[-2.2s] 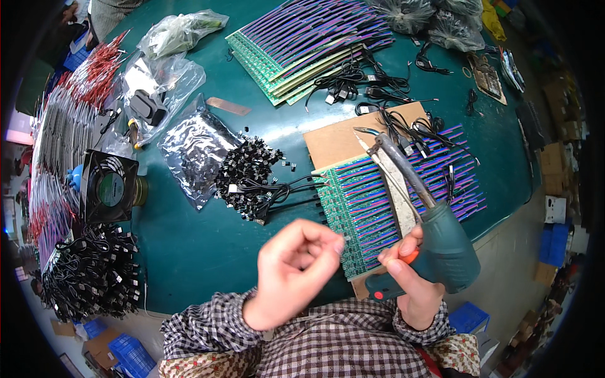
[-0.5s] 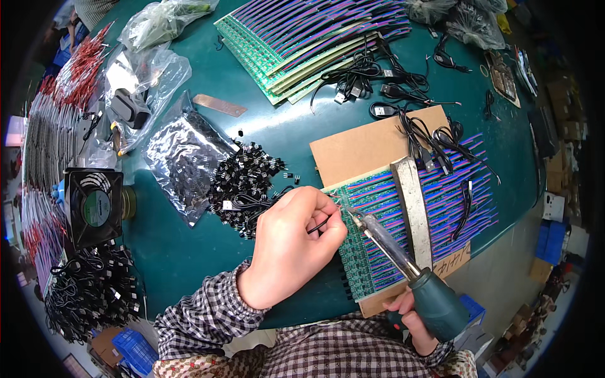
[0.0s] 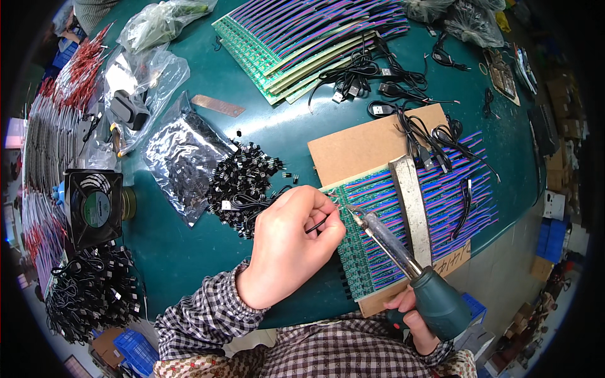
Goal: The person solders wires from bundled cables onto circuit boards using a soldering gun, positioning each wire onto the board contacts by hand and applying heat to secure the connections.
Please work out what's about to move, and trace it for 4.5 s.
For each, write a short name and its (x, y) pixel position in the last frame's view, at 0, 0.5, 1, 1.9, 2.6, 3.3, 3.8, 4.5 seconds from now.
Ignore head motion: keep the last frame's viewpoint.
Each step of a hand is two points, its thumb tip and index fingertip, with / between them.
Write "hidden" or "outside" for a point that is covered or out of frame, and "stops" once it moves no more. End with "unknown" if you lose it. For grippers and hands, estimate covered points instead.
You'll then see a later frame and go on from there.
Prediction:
green soldering gun: (433, 297) (432, 295) (431, 296) (450, 285) (447, 295) (436, 301) (434, 302) (471, 304)
right hand: (405, 316)/(402, 296) (404, 313)/(407, 285) (403, 313)/(407, 286) (432, 301)/(424, 271) (426, 311)/(417, 286) (409, 319)/(404, 305) (405, 318)/(402, 308) (448, 323)/(432, 298)

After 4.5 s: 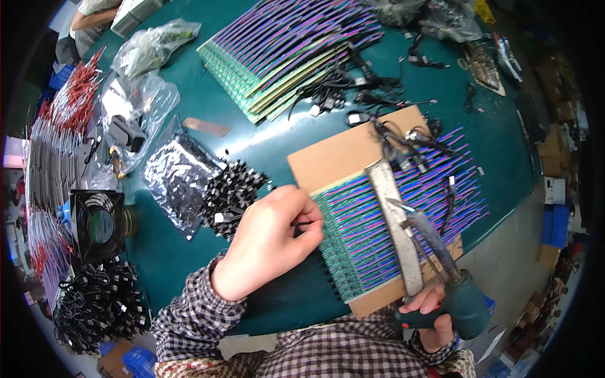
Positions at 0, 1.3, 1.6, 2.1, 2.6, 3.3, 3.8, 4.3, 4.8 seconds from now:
green soldering gun: (463, 299) (515, 229) (481, 247) (474, 269) (470, 269) (444, 266) (461, 282) (433, 300) (428, 300)
bundled black USB cable: (299, 228) (266, 246) stops
bundled black USB cable: (427, 141) (443, 281) (401, 317) (388, 299) (382, 306) (326, 332) (303, 237) stops
left hand: (314, 226)/(311, 218) (441, 283)/(432, 270) (400, 299)/(402, 286) (383, 300)/(382, 289) (379, 309)/(381, 299) (362, 323)/(369, 318) (317, 229)/(312, 225) stops
right hand: (440, 319)/(424, 296) (461, 241)/(481, 204) (417, 270)/(431, 226) (406, 288)/(429, 258) (404, 292)/(424, 262) (388, 307)/(405, 259) (429, 306)/(428, 271) (405, 322)/(401, 302) (397, 321)/(397, 306)

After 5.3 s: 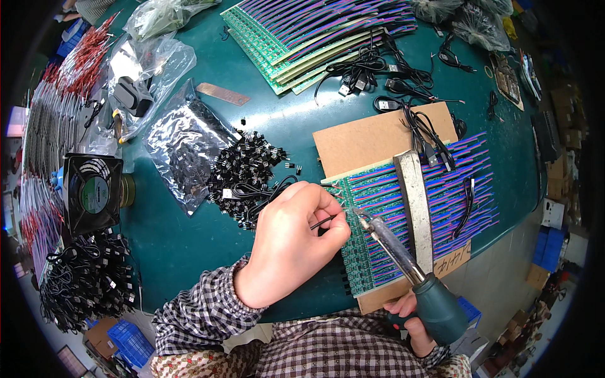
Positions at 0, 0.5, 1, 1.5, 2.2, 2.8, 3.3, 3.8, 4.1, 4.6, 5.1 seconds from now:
green soldering gun: (436, 303) (438, 304) (438, 308) (433, 309) (444, 314) (513, 286) (513, 276) (484, 283) (473, 263) (472, 265) (459, 251)
bundled black USB cable: (321, 224) (319, 225) (316, 228) (316, 227) (317, 227) (279, 198) stops
bundled black USB cable: (467, 206) (467, 206) (467, 206) (467, 206) (467, 206) (473, 193) (437, 271) (376, 313) (361, 315) (363, 307) (357, 313)
left hand: (337, 220)/(330, 214) (335, 217)/(330, 212) (337, 218)/(331, 214) (336, 218)/(331, 214) (337, 219)/(331, 214) (459, 221)/(465, 205) (447, 293)/(457, 272) (398, 323)/(410, 305) (372, 332)/(382, 292) (382, 304)/(391, 289) (387, 319)/(395, 310)
right hand: (407, 321)/(405, 305) (411, 324)/(404, 309) (409, 328)/(402, 301) (402, 329)/(404, 311) (415, 334)/(409, 314) (513, 294)/(508, 265) (467, 292)/(498, 245) (430, 288)/(450, 268) (409, 287)/(434, 245) (409, 294)/(430, 256) (405, 294)/(418, 247)

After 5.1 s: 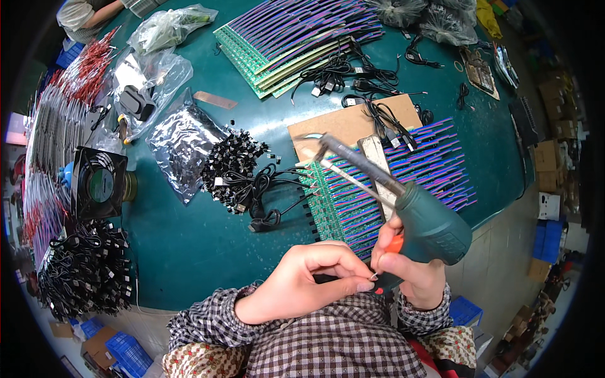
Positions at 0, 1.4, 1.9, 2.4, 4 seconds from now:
green soldering gun: (427, 219) (430, 281) (422, 283) stops
bundled black USB cable: (331, 278) (299, 204) (303, 202) hidden hidden
left hand: (364, 289)/(371, 280) (308, 203)/(306, 198) (309, 204)/(306, 198) (308, 200)/(306, 193) (309, 198)/(305, 192)
right hand: (378, 263)/(388, 219) (402, 296)/(393, 274) (390, 299)/(393, 283) (394, 298)/(390, 289) (396, 298)/(389, 291)

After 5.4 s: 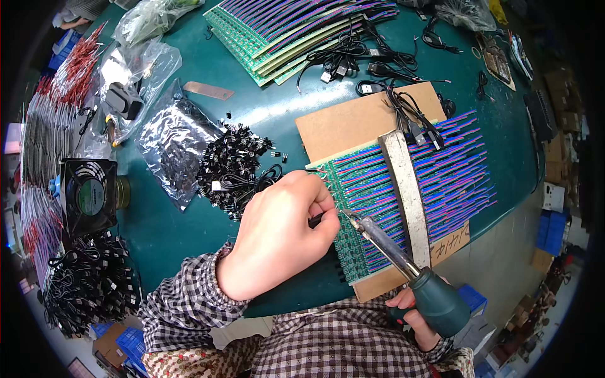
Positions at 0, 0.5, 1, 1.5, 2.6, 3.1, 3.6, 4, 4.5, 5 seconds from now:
green soldering gun: (436, 298) (437, 299) (483, 285) (508, 267) (492, 265) (467, 273) (450, 286) (462, 281) (460, 268) (471, 279)
bundled black USB cable: (315, 220) (314, 221) (320, 219) hidden (282, 207) stops
bundled black USB cable: (426, 126) (426, 126) (426, 126) (411, 137) (375, 328) (347, 301) (354, 290) (360, 291) (359, 305) (317, 254)
left hand: (326, 213)/(318, 208) (325, 213)/(317, 208) (331, 217)/(329, 206) (407, 104)/(394, 73) (402, 300)/(414, 286) (381, 299)/(385, 280) (377, 292)/(377, 283) (385, 294)/(385, 286) (378, 304)/(385, 293) (341, 251)/(339, 246)
right hand: (401, 314)/(406, 297) (393, 318)/(407, 286) (468, 303)/(447, 282) (506, 271)/(494, 250) (423, 282)/(447, 260) (401, 284)/(422, 272) (391, 293)/(409, 272) (394, 288)/(413, 270) (397, 283)/(415, 261) (427, 299)/(436, 261)

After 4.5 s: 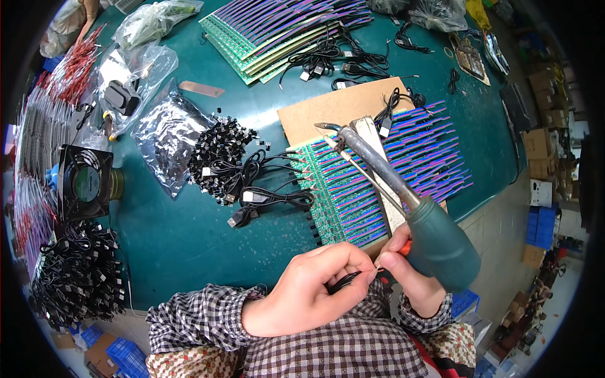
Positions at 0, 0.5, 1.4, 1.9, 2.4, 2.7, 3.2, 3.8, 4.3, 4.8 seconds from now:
green soldering gun: (438, 238) (450, 249) (430, 275) (427, 277) (423, 280) (419, 283) (418, 284) (414, 284) (419, 283) (421, 284)
bundled black USB cable: (342, 282) (299, 232) (305, 204) (298, 205) (304, 204) (304, 204) (303, 204) (304, 205) (304, 205) (299, 208)
left hand: (360, 278)/(366, 267) (321, 227)/(319, 224) (311, 204)/(306, 200) stops
right hand: (378, 258)/(392, 234) (408, 271)/(413, 235) (401, 293)/(397, 270) (395, 295)/(400, 268) (387, 298)/(394, 276) (380, 300)/(393, 274) (379, 300)/(391, 275) (377, 297)/(385, 286) (381, 301)/(392, 277) (388, 300)/(388, 284)

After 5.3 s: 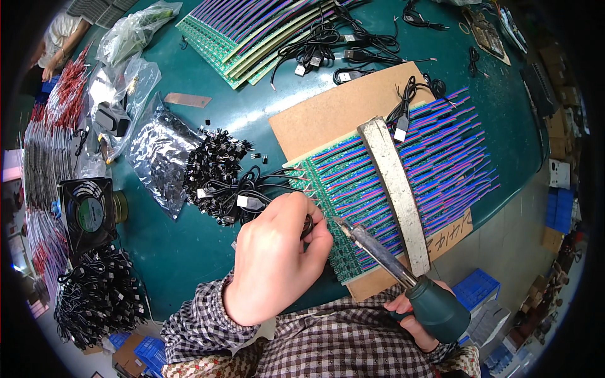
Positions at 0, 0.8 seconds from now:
right hand: (394, 319)/(401, 303) (387, 322)/(400, 287)

